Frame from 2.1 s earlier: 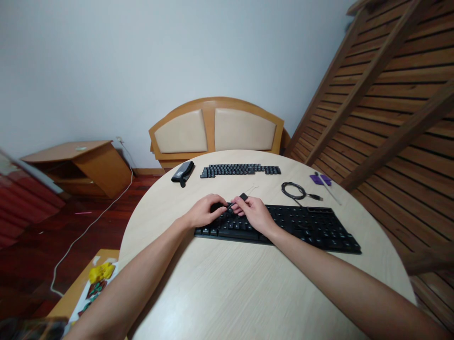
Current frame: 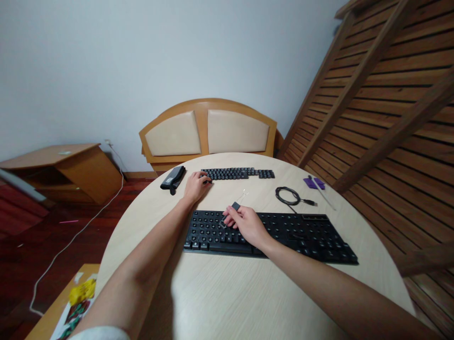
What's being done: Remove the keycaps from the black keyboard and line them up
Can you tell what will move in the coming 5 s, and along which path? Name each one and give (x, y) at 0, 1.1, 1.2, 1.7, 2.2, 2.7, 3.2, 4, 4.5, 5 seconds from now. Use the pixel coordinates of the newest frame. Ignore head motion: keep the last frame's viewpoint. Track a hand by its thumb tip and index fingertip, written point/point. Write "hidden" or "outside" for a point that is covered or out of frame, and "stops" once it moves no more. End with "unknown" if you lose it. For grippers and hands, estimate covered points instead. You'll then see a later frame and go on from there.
black keycap puller with wire ends: (236, 207) (235, 207) (235, 208) (235, 207) (232, 210) (229, 215) (229, 217) (226, 221) (236, 208) (239, 205)
left hand: (209, 184)/(211, 182) (209, 183)/(210, 180) (209, 183)/(210, 180) (208, 184)/(211, 178) (222, 213)/(222, 201) (221, 221)/(224, 217) (220, 221)/(224, 216) (220, 221)/(224, 217) (220, 221)/(225, 217) (225, 225)/(225, 220)
right hand: (226, 205)/(223, 216) (225, 207)/(223, 217) (225, 207)/(223, 217) (225, 206)/(222, 217) (223, 210)/(222, 220) (221, 220)/(225, 232) (221, 221)/(224, 232) (218, 227)/(224, 235) (227, 210)/(224, 217) (229, 204)/(225, 211)

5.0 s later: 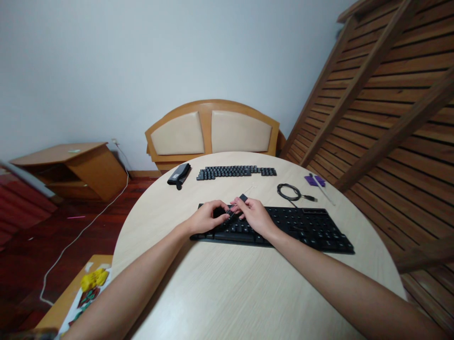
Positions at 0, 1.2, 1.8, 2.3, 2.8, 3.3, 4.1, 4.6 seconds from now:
black keycap: (230, 213) (229, 212) (230, 211) (231, 213) (232, 216) (225, 197) (217, 177) (216, 177)
left hand: (229, 216)/(229, 212) (228, 214)/(229, 210) (228, 214)/(230, 210) (228, 216)/(233, 212) (230, 218)/(233, 216) (231, 218)/(235, 217) (218, 179)/(219, 178) (217, 179)/(218, 177)

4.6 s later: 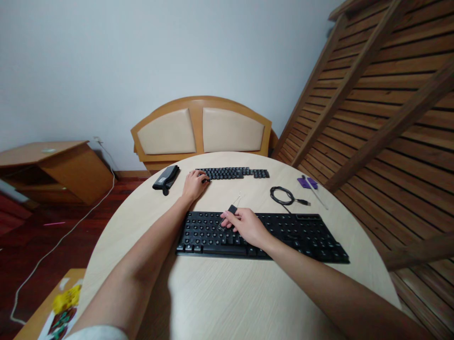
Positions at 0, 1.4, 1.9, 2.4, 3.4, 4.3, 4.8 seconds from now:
black keycap puller with wire ends: (232, 210) (230, 210) (226, 213) (217, 217) (217, 221) (220, 226) (215, 219)
left hand: (208, 182)/(209, 180) (210, 182)/(211, 179) (227, 214)/(227, 214) (222, 220)/(220, 224) (220, 228)/(216, 231) (224, 235)/(221, 237) (223, 226)/(220, 229)
right hand: (223, 212)/(220, 220) (222, 213)/(220, 221) (217, 220)/(222, 231) (222, 229)/(220, 231) (230, 253)/(223, 237) (227, 250)/(224, 238) (224, 245)/(224, 238)

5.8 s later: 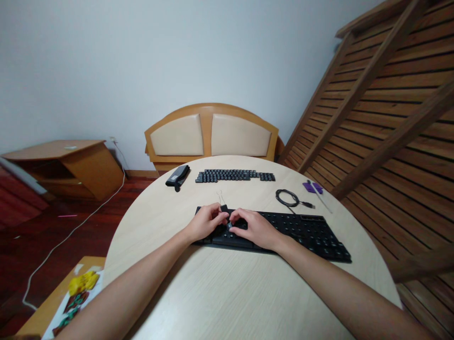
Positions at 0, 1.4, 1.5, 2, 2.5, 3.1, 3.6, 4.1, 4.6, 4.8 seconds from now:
black keycap puller with wire ends: (224, 209) (222, 206) (221, 206) (222, 207) (222, 207) (222, 207) (222, 206) (223, 207) (230, 214) (234, 220)
black keycap: (230, 225) (228, 221) (230, 218) (227, 185) (222, 180) stops
left hand: (229, 213)/(223, 219) (228, 210)/(223, 217) (227, 209)/(223, 216) (226, 211)/(223, 217) (226, 211)/(222, 218) (226, 211)/(221, 219) (226, 212)/(222, 219) (228, 212)/(225, 218) (235, 218)/(232, 224) (236, 226)/(233, 230)
right hand: (231, 230)/(231, 224) (231, 225)/(230, 224) (233, 220)/(232, 220) (227, 188)/(224, 185) (224, 182)/(222, 181) (222, 181)/(220, 179) (222, 182)/(220, 178) (239, 210)/(238, 209) (245, 251)/(237, 231) (244, 250)/(237, 233)

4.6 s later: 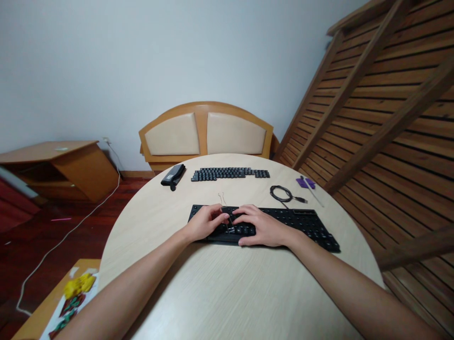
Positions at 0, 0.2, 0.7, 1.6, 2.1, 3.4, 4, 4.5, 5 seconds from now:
black keycap: hidden hidden hidden hidden (227, 226) (231, 225) (231, 227) (236, 199) (222, 179)
right hand: (240, 246)/(233, 227) (239, 245)/(232, 229) (234, 232)/(231, 229) (234, 232)/(231, 229) (232, 229)/(230, 228) (234, 229)/(230, 218) (231, 228)/(230, 227) (237, 202)/(233, 197) (224, 183)/(221, 181)

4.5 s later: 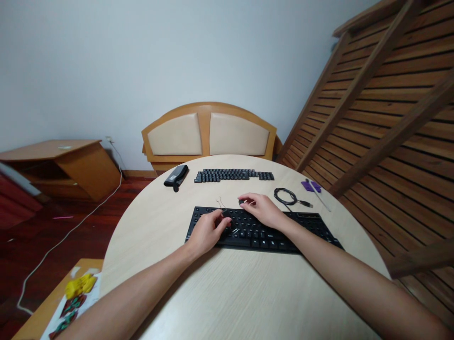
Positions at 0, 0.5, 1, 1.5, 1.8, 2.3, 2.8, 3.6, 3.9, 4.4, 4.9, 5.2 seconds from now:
black keycap puller with wire ends: (225, 213) (222, 212) (224, 213) (224, 213) (225, 214) (225, 213) (226, 213) (235, 222) (230, 217) (232, 219) (228, 216) (228, 215)
black keycap: (241, 202) (226, 181) stops
left hand: (230, 218)/(228, 226) (230, 219)/(227, 227) (230, 220)/(227, 229) (230, 220)/(227, 229) (230, 220)/(226, 228) (230, 219)/(228, 227) (231, 217)/(228, 224) (236, 228)/(229, 237) (233, 223)/(230, 232) (234, 226)/(230, 235) (233, 220)/(228, 229) (233, 220)/(229, 228)
right hand: (241, 205)/(237, 200) (227, 184)/(224, 182) (226, 181)/(222, 179) (225, 180)/(222, 178) (226, 181)/(223, 177) (238, 214)/(235, 204) (242, 251)/(234, 220) (238, 250)/(235, 233) (237, 239)/(235, 236) stops

